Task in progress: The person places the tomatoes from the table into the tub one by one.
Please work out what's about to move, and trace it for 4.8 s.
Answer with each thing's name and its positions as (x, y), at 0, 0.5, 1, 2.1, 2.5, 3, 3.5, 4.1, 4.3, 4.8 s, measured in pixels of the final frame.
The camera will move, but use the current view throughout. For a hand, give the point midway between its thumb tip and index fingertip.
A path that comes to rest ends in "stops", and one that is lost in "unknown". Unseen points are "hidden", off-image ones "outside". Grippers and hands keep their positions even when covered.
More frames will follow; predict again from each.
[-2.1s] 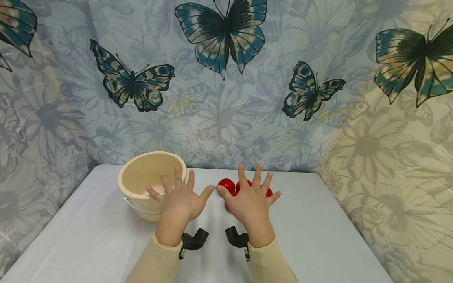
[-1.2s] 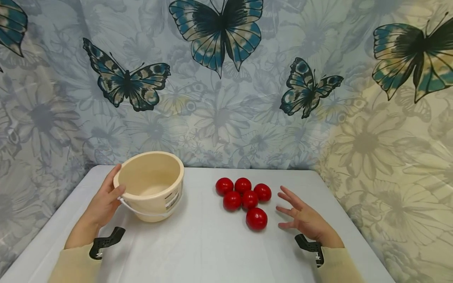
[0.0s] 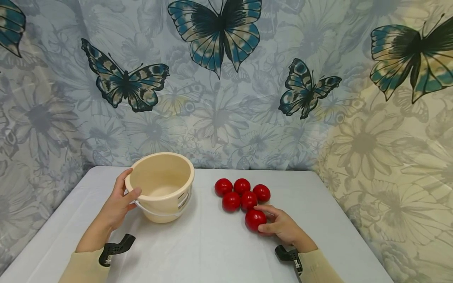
cream plastic bucket: (161, 188) (161, 188) (161, 187) (170, 189) stops
red tomato: (256, 220) (256, 220) (260, 221) (272, 195) (256, 178) (228, 170) (197, 169) (172, 174) stops
left hand: (141, 178) (141, 178) (141, 178) (151, 178) stops
right hand: (261, 218) (263, 218) (268, 216) (281, 190) (266, 171) (236, 162) (204, 162) (177, 167) stops

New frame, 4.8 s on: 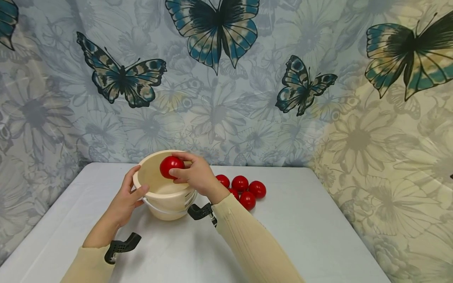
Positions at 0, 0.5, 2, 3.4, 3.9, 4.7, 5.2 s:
red tomato: (172, 167) (172, 183) stops
right hand: (175, 163) (173, 166) (208, 165) (276, 189) (269, 185) (264, 188) (270, 185)

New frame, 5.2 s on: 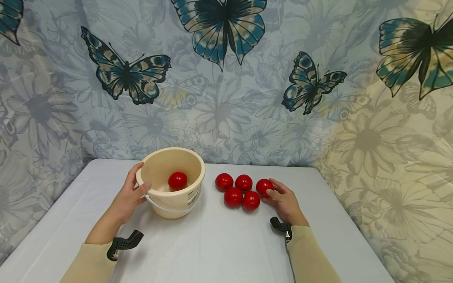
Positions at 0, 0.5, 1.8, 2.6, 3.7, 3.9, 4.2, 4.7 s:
red tomato: (265, 188) (271, 185) (262, 170) (213, 164) (177, 166) (177, 164) (170, 169) hidden
right hand: (274, 185) (283, 182) (277, 165) (224, 158) (181, 161) stops

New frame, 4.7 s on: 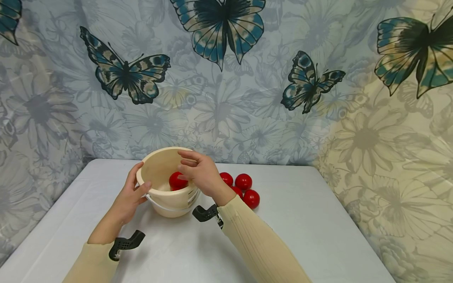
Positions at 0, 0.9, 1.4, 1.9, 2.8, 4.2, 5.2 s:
right hand: (183, 159) (205, 164) (256, 166) (284, 178) (267, 194) (254, 196) (264, 192)

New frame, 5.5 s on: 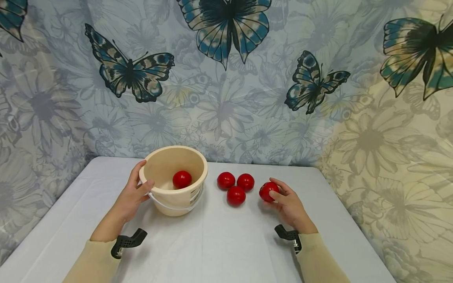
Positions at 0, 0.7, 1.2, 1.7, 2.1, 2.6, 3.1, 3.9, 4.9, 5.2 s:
red tomato: (270, 192) (268, 182) (239, 163) (200, 154) (183, 157) (175, 161) (167, 189) stops
right hand: (275, 186) (276, 172) (242, 155) (200, 147) (183, 150) (175, 155) (179, 155) (196, 155) (255, 181) (265, 190)

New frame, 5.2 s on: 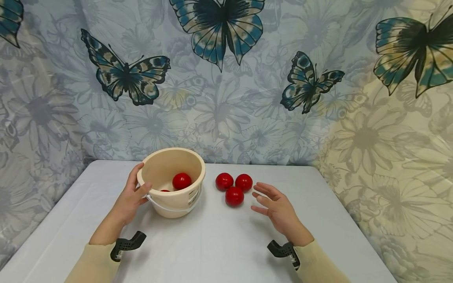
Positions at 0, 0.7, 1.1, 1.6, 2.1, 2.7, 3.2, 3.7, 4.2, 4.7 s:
red tomato: (234, 197) (234, 197) (234, 197) (234, 197) (232, 196) (232, 198) (234, 197) (244, 184) (249, 176) (238, 164)
right hand: (262, 190) (256, 199) (251, 197) (243, 194) (235, 194) (236, 195) (238, 193) (251, 179) (257, 170) (244, 157)

